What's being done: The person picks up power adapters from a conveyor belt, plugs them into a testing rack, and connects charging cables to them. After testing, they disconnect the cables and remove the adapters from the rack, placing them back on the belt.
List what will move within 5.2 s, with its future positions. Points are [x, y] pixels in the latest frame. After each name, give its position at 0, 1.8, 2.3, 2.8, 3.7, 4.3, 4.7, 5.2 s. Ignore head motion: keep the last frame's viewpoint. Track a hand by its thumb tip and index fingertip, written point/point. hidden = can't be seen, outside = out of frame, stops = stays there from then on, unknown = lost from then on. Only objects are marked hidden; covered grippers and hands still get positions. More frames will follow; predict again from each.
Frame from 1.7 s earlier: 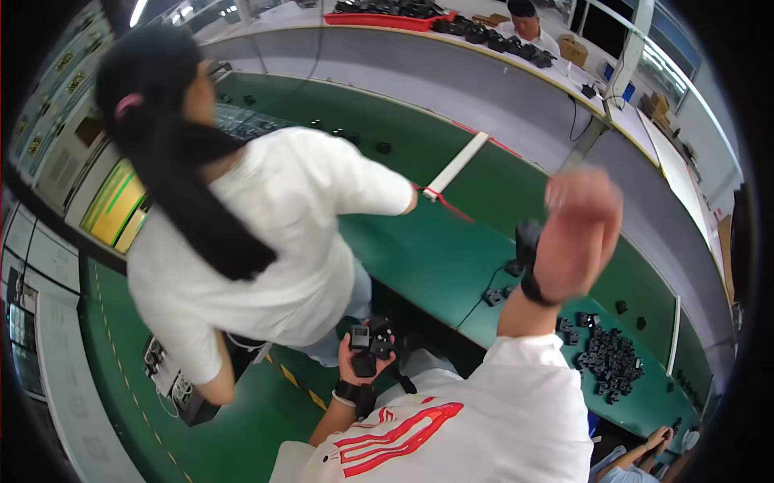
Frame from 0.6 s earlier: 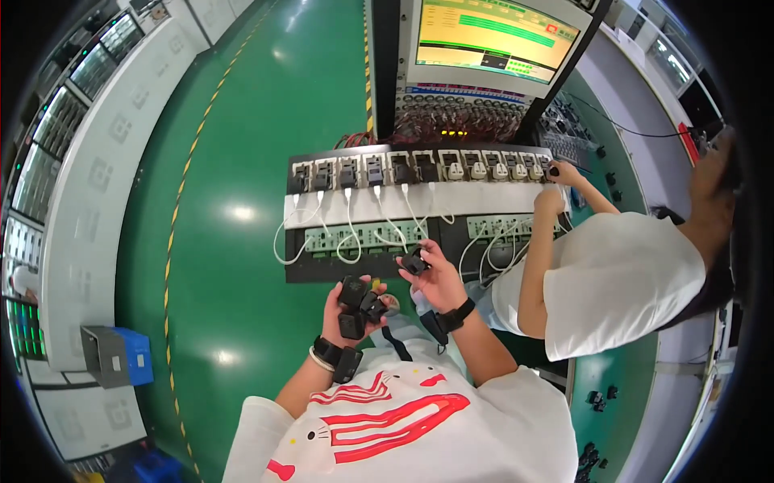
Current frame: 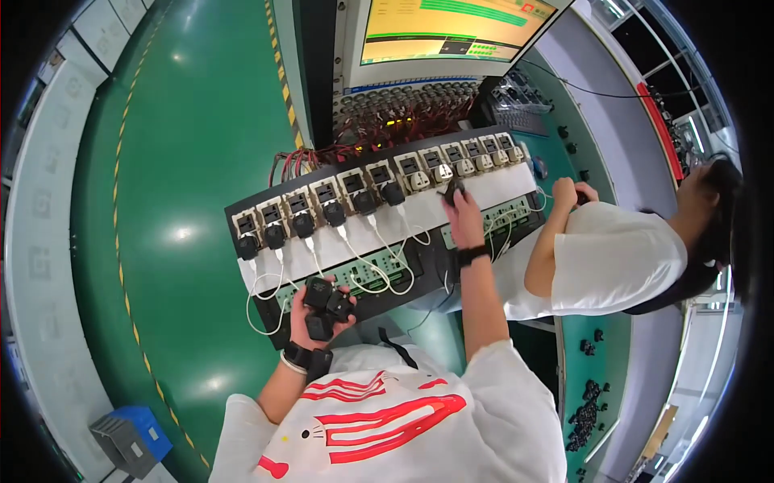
black power adapter: [453, 191] [424, 183] stops
black power adapter: hidden [455, 204] [442, 170] [442, 172] [449, 176] stops
black power adapter: [319, 325] [343, 296] [338, 303] [340, 307] [354, 303] [390, 267] [475, 169] [469, 169]
black power adapter: [318, 293] [344, 263] [338, 270] [341, 274] [361, 270] [364, 244] [354, 269] [375, 269]
left hand: [301, 286]/[329, 279] [325, 258]/[357, 252] [319, 267]/[348, 259] [323, 271]/[349, 265] [340, 267]/[367, 263] [340, 242]/[365, 233] [330, 266]/[353, 260] [356, 270]/[365, 257]
right hand: [457, 191]/[451, 185] [454, 204]/[452, 191] [439, 176]/[443, 162] [441, 178]/[441, 166] [443, 200]/[452, 167] [388, 283]/[388, 250] [468, 175]/[483, 159] [466, 178]/[494, 160]

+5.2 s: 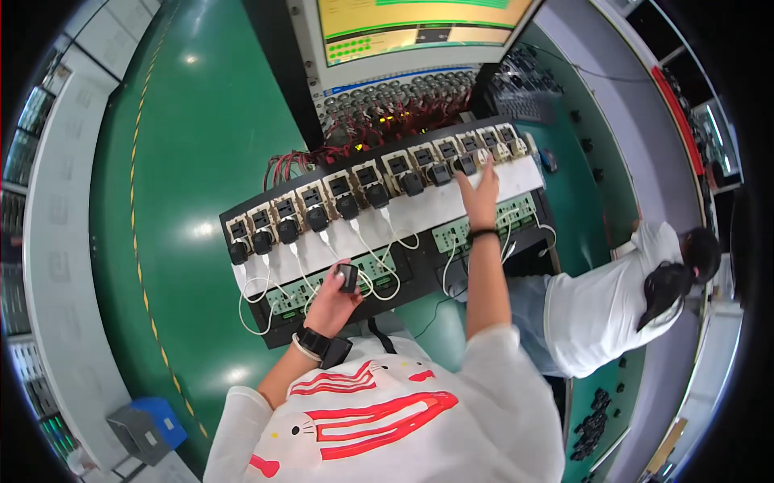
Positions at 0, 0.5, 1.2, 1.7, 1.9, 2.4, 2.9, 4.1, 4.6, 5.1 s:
black power adapter: [347, 278] [367, 254] [489, 157] stops
white charging cable: [445, 273] [445, 273] [445, 273] [445, 273] [452, 266] [503, 261] [414, 249] [413, 250] [420, 264] [420, 264]
white charging cable: hidden hidden hidden hidden hidden hidden hidden hidden [453, 277] [483, 194]
left hand: [336, 275]/[348, 261] [367, 281]/[356, 241] [336, 287]/[339, 276] [351, 292]/[357, 283] [345, 285]/[352, 280] [386, 214]/[392, 208] [411, 186]/[407, 170] [413, 188]/[409, 175] [416, 182]/[411, 168] [440, 172]/[434, 163]
right hand: [461, 174]/[492, 154] [366, 275]/[367, 245] [483, 163]/[496, 149] [477, 192]/[489, 182] [435, 299]/[439, 285] [481, 288]/[487, 282] [418, 202]/[413, 209] [429, 201]/[432, 201] [438, 315]/[433, 296] [479, 199]/[468, 210]

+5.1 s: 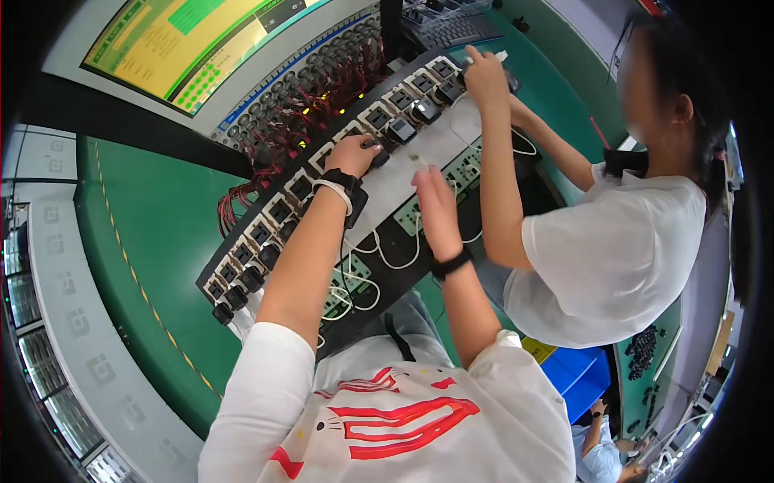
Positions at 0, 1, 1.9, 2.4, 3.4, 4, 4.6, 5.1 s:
white charging cable: [420, 169] [392, 176] [391, 168] [403, 228] stops
white charging cable: hidden hidden hidden hidden hidden [427, 169] [421, 154] hidden
left hand: [378, 148]/[369, 139] [376, 152]/[364, 141] [380, 150]/[375, 142] [375, 150]/[370, 141] [387, 137]/[378, 124] [406, 131]/[399, 125] stops
right hand: [421, 173]/[415, 188] [390, 177]/[394, 184] [389, 165]/[389, 175] [435, 259]/[432, 245] [490, 235]/[496, 225] [427, 172]/[422, 178] [421, 154]/[416, 159] [421, 139]/[422, 132]

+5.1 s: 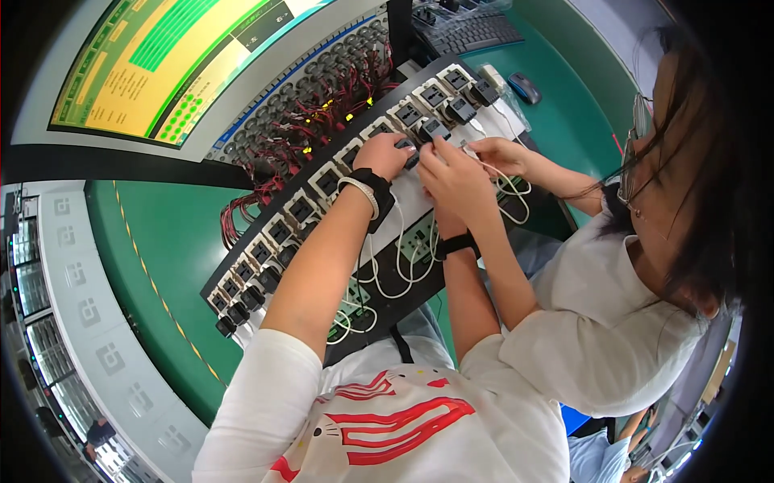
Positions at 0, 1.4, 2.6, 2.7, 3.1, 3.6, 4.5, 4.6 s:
black power adapter: hidden [314, 238] [341, 398] [339, 382] [327, 259] [318, 270] stops
black power adapter: hidden [291, 256] [291, 256] [291, 256] [291, 256] [295, 258] [322, 371] [320, 356]
white charging cable: hidden hidden [393, 326] [400, 314] [394, 293] [383, 305] stops
white charging cable: hidden hidden [358, 309] [358, 309] [358, 309] [358, 309] [340, 342] [345, 340]
left hand: [412, 150]/[408, 141] [324, 376]/[315, 362] [338, 401]/[332, 391] [309, 391]/[303, 382] [334, 266]/[339, 245] [289, 272]/[305, 254] [317, 367]/[317, 358] [266, 325]/[262, 314]
right hand: [432, 164]/[432, 156] [314, 234]/[322, 205] [366, 380]/[368, 380] [384, 361]/[385, 362] [380, 316]/[374, 309] [357, 325]/[352, 294] [338, 374]/[337, 370] [359, 357]/[359, 354]

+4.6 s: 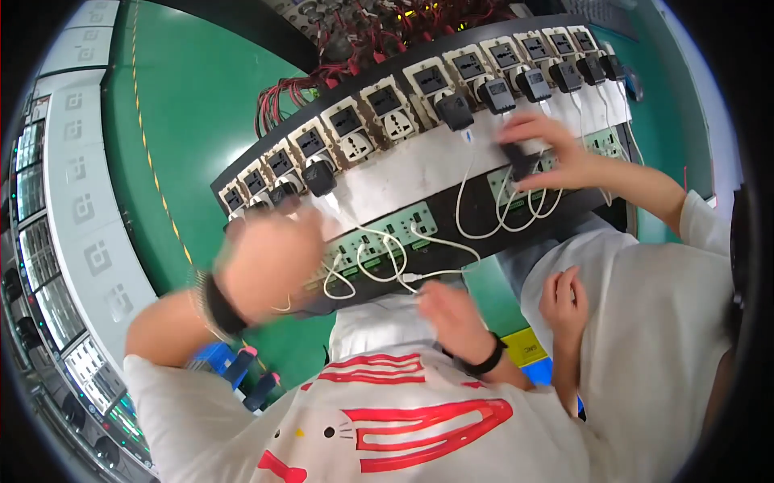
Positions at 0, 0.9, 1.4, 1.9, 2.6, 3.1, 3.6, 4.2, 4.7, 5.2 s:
black power adapter: [375, 298] [379, 164] [379, 164] hidden hidden hidden hidden hidden hidden hidden
black power adapter: [318, 178] [335, 198] [357, 309] [349, 203] [371, 238] stops
black power adapter: [284, 196] [284, 196] [284, 196] [284, 196] [324, 257] [349, 378] [335, 307] [321, 213] [288, 234] [288, 234]
black power adapter: [258, 214] [258, 214] [258, 214] [258, 214] [258, 214] [258, 214] [258, 214] [258, 214] [250, 283] [248, 357]
white charging cable: [405, 280] [402, 298] [402, 298] [402, 298] [402, 298] [402, 298] [402, 298] hidden hidden hidden
white charging cable: [381, 234] [381, 234] [399, 259] [381, 290] [383, 281] stops
white charging cable: [319, 259] [319, 259] [319, 259] [319, 259] [345, 294] [360, 292] [367, 288] [374, 279] stops
white charging cable: [273, 261] [273, 261] [273, 261] [273, 261] [273, 261] [273, 261] [273, 261] [277, 285] [281, 303] [279, 306]
left hand: [302, 239]/[301, 223] [326, 221]/[337, 196] [349, 318]/[348, 298] [342, 212]/[341, 189] [318, 256]/[320, 242] [347, 365]/[347, 351] [316, 363]/[320, 351] [315, 208]/[330, 192] [268, 272]/[275, 262] [258, 352]/[258, 337]
right hand: [415, 305]/[413, 300] [381, 259]/[380, 224] [364, 311]/[361, 308] [399, 273]/[394, 281] [361, 282]/[359, 256] [365, 365]/[364, 359] [382, 359]/[379, 353] [409, 300]/[425, 271] [291, 290]/[298, 276] [280, 349]/[287, 345]

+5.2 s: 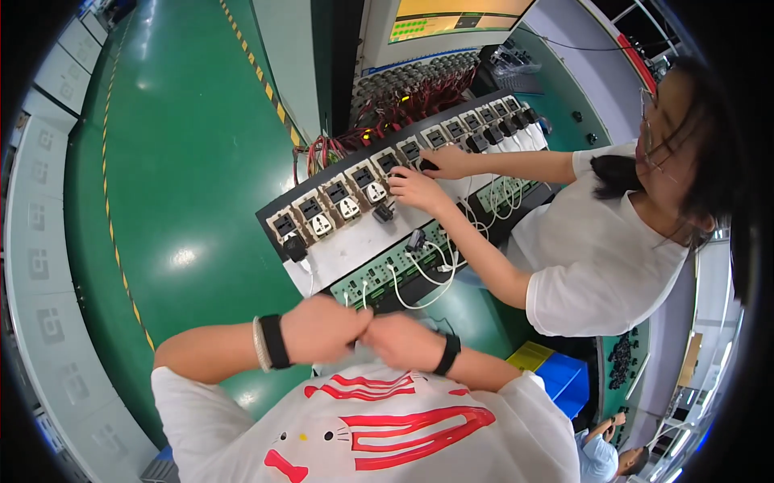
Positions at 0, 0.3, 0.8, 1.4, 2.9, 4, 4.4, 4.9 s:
black power adapter: [353, 342] [243, 235] hidden hidden hidden hidden hidden hidden
black power adapter: [294, 248] [294, 248] [300, 256] [309, 266] hidden [556, 335] [594, 317] [592, 299]
white charging cable: [364, 296] [427, 302] hidden hidden hidden hidden hidden hidden
white charging cable: [312, 281] [312, 281] [312, 281] [344, 332] hidden hidden hidden hidden
left hand: [351, 346]/[352, 327] [258, 247]/[254, 222] [312, 230]/[325, 217] [320, 294]/[321, 280] [177, 296]/[170, 295] [547, 346]/[545, 335] [586, 323]/[587, 314] [597, 293]/[591, 295]
right hand: [368, 342]/[370, 340] [425, 298]/[421, 300] [410, 300]/[411, 273] [324, 292]/[329, 293] [372, 339]/[374, 335] [506, 405]/[503, 406] [565, 362]/[561, 360] [600, 350]/[597, 348]

